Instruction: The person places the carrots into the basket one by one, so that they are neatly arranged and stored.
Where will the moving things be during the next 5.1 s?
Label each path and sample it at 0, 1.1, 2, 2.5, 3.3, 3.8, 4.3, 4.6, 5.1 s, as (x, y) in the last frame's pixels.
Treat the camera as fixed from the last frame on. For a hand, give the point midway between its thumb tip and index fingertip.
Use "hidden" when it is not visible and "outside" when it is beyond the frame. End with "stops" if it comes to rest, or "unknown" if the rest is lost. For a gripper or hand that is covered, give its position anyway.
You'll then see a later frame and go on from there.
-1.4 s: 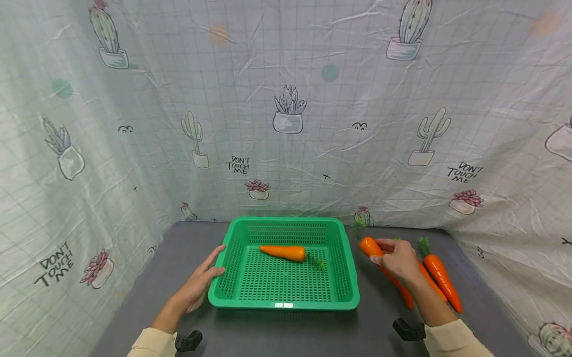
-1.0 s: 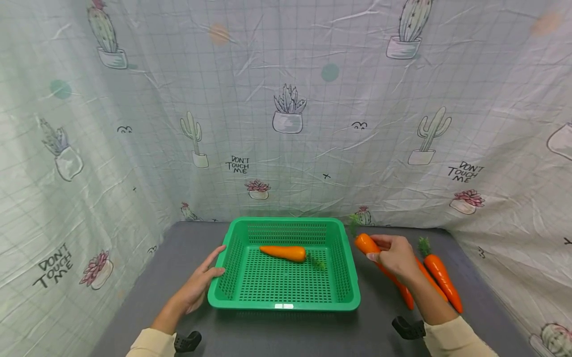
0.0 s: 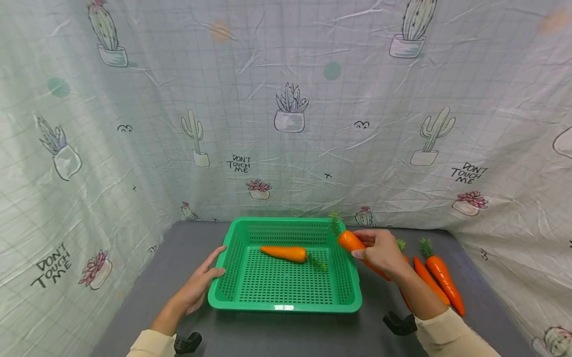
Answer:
orange toy carrot: (360, 251) (341, 250) (327, 250) (320, 249) (309, 249) (302, 248) (297, 248) (294, 248) (290, 249)
right hand: (351, 245) (331, 245) (319, 248) (313, 248) (301, 248) (294, 248) (287, 248) (285, 248) (280, 250)

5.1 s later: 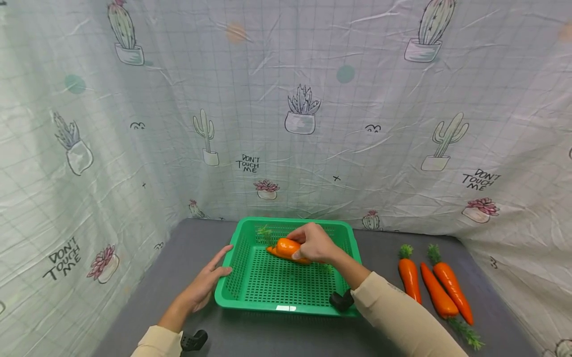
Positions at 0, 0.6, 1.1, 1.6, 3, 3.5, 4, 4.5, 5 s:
orange toy carrot: (297, 250) (292, 252) (291, 252) (289, 252) (287, 254) stops

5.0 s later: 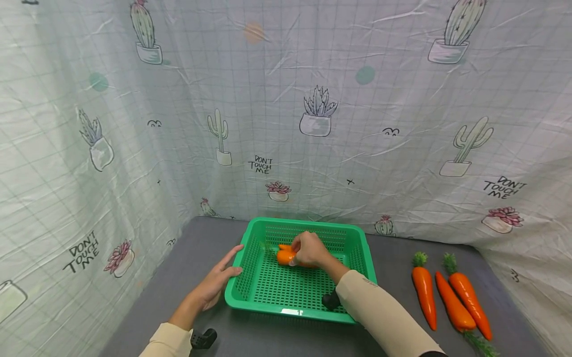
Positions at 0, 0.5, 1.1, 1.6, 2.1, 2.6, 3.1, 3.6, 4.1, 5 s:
right hand: (288, 259) (291, 260) (293, 260) (292, 264) (294, 261) (304, 253) (318, 248) (336, 247) (358, 248) (383, 252)

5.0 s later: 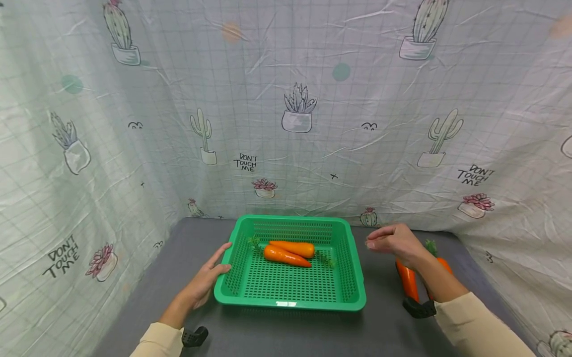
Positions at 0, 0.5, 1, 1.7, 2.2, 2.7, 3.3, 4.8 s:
right hand: (366, 243) (377, 245) (386, 250) (400, 258) (407, 260) (407, 265) (402, 274) (400, 271)

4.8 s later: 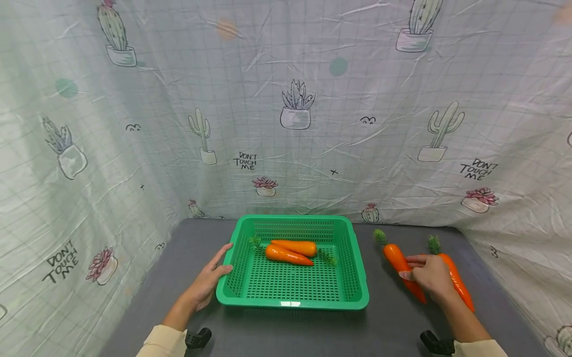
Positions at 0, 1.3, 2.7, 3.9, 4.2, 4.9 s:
orange toy carrot: (402, 270) (392, 261) (376, 253) (361, 252) (357, 251) (349, 253)
right hand: (404, 268) (393, 259) (375, 253) (361, 251) (357, 251) (348, 254)

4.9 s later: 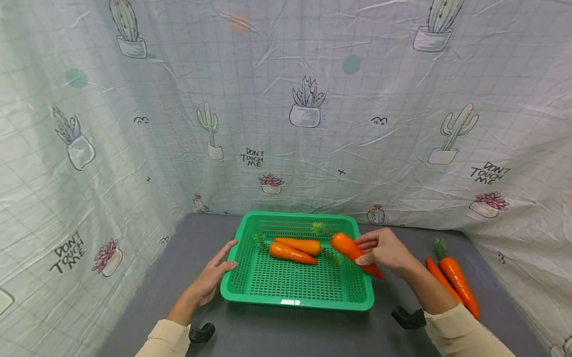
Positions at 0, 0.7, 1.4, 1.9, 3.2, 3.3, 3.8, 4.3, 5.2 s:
orange toy carrot: (355, 254) (347, 253) (334, 253) (324, 255) (307, 259) (305, 258) (298, 255) (296, 256) (293, 257)
right hand: (353, 255) (345, 254) (332, 254) (321, 257) (306, 260) (304, 260) (297, 255) (295, 257) (292, 259)

